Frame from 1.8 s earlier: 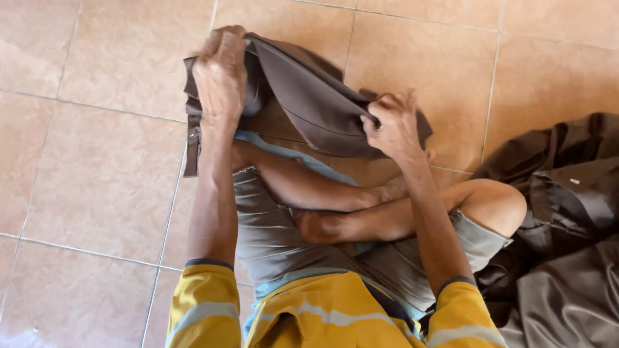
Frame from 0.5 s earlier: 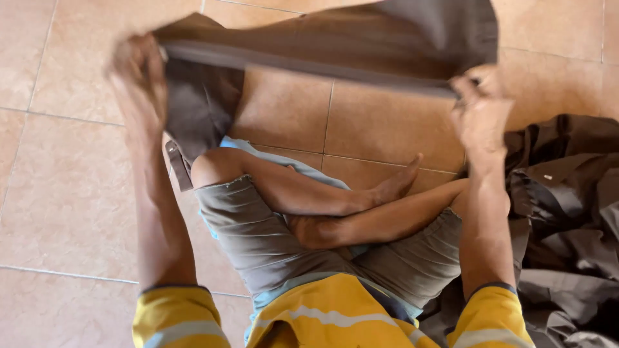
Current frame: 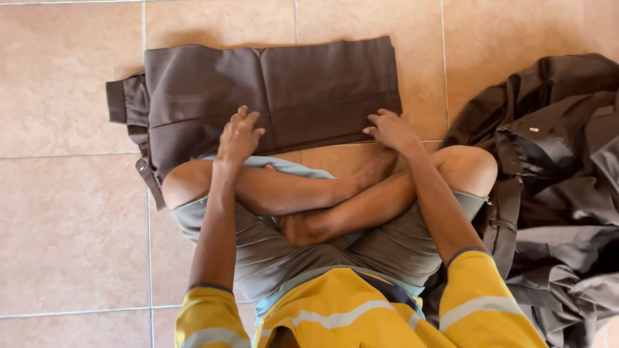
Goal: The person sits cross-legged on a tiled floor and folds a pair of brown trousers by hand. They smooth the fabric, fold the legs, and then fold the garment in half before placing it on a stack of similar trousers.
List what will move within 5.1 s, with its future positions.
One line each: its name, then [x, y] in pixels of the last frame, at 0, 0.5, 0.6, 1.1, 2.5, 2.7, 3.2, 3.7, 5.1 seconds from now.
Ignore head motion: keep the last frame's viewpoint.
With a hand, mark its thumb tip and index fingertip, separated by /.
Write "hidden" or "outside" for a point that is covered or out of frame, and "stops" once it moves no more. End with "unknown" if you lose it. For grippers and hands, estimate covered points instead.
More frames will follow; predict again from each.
brown trousers: [261, 99] [254, 89] [254, 89] [259, 89] [256, 99] [255, 99] [255, 99] [227, 100] [280, 95]
left hand: [259, 133]/[255, 116] [267, 131]/[264, 118] [272, 138]/[269, 124] [273, 133]/[270, 132] [274, 143]/[274, 138] [276, 141]/[276, 139] [280, 145]/[281, 130] [291, 145]/[291, 128] [225, 103]/[211, 100]
right hand: [368, 129]/[369, 115] [386, 106]/[394, 103] [389, 105]/[396, 103] [394, 105]/[395, 104] [393, 104]/[398, 107] [394, 105]/[399, 108] [395, 106]/[398, 105] [313, 58]/[312, 56] [335, 111]/[342, 98]

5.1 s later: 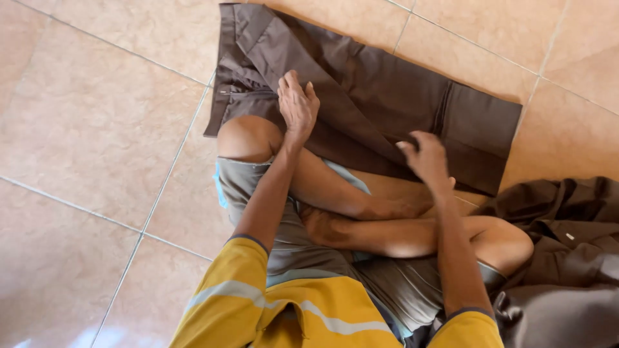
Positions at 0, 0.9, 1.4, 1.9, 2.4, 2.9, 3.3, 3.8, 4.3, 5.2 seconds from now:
brown trousers: [363, 104] [360, 103] [359, 105] [345, 95] [326, 90] [333, 78] [320, 75] [341, 90] [342, 92] [354, 91]
left hand: [310, 88]/[300, 79] [285, 75]/[241, 51] [210, 81]/[175, 55] [244, 68]/[244, 43] [259, 83]/[262, 70] [402, 132]/[392, 124] [313, 108]/[304, 101] [339, 112]/[331, 112] [343, 124]/[334, 119] [493, 81]/[478, 86]
right hand: [402, 143]/[414, 134] [340, 161]/[339, 149] [350, 162]/[360, 144] [351, 158]/[362, 133] [408, 150]/[404, 146] [446, 148]/[448, 146] [422, 135]/[428, 141] [443, 144]/[453, 148] [453, 138]/[460, 147] [454, 178]/[447, 152]

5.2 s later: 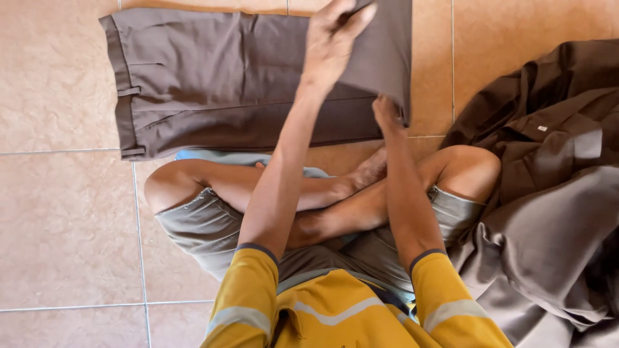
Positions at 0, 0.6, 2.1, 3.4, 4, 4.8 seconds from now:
brown trousers: [261, 82] [262, 75] [250, 77] [231, 67] [288, 71] [274, 74]
left hand: [366, 13]/[354, 27] [286, 92]/[280, 93] [262, 108]/[262, 98] [301, 119]/[300, 114] [247, 94]/[234, 93] [213, 110]/[213, 112]
right hand: [416, 114]/[399, 91] [360, 122]/[379, 103] [383, 80]/[392, 80] [301, 95]/[317, 95] [362, 89]/[386, 102] [341, 95]/[357, 101]

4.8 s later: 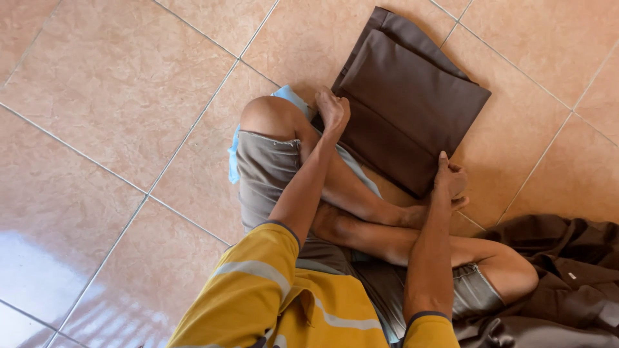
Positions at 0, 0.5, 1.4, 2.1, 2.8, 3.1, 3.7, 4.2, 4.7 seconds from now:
brown trousers: [406, 102] [407, 104] [438, 56] [404, 111] [429, 120] [438, 123] [439, 116] [438, 113] [439, 119]
left hand: [338, 93]/[335, 94] [352, 96]/[327, 82] [517, 103]/[535, 86] [363, 155]/[356, 132] [372, 139]/[370, 139] [365, 138]/[364, 136] [370, 90]/[376, 81] [369, 66]/[380, 54] [361, 137]/[360, 108]
right hand: [440, 154]/[446, 167] [441, 152]/[447, 167] [437, 158]/[446, 169] [399, 162]/[401, 170] [452, 174]/[473, 178] [438, 168]/[459, 167] [374, 178]/[375, 166] stops

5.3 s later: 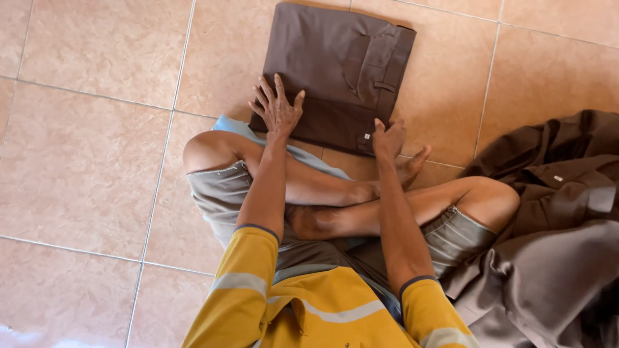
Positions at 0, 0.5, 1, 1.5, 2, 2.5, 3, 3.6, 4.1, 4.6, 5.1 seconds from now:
brown trousers: [337, 77] [335, 76] [336, 81] [345, 83] [309, 104] outside [58, 210] [92, 207] stops
left hand: [304, 93]/[276, 74] [314, 102]/[279, 77] [276, 89]/[260, 86] [285, 93]/[267, 89] [247, 105]/[242, 92] outside [103, 242]/[59, 265] [148, 218]/[109, 231] [309, 157]/[294, 113] outside outside/[614, 318]
right hand: [377, 118]/[392, 122] [361, 117]/[376, 100] [380, 114]/[398, 114] [386, 114]/[399, 118] [383, 85]/[390, 81] [90, 81]/[113, 76] [145, 168]/[117, 151] [160, 151]/[142, 129] [433, 191]/[478, 179] outside outside

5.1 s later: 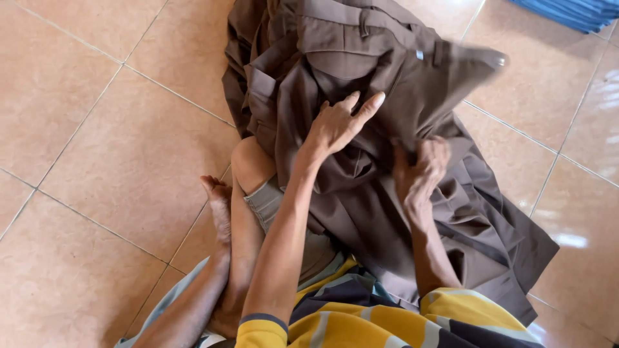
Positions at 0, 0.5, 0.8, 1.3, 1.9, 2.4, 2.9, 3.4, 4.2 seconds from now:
brown trousers: [382, 92] [351, 114] [204, 134] [203, 190] [184, 224] [104, 283] [136, 253] [94, 284] [98, 299]
left hand: [379, 103]/[357, 96] [279, 139]/[281, 127] [116, 168]/[107, 162] [183, 221]/[177, 216] [191, 250]/[188, 245] [62, 293]/[36, 277] [181, 267]/[147, 258] [102, 250]/[69, 246] [152, 311]/[138, 311]
right hand: [391, 146]/[409, 147] [272, 215]/[276, 193] [279, 191]/[284, 145] [274, 184]/[264, 171] [234, 255]/[204, 239] outside/[84, 344] [165, 253]/[150, 221] [150, 254]/[146, 239] [128, 216]/[157, 215]

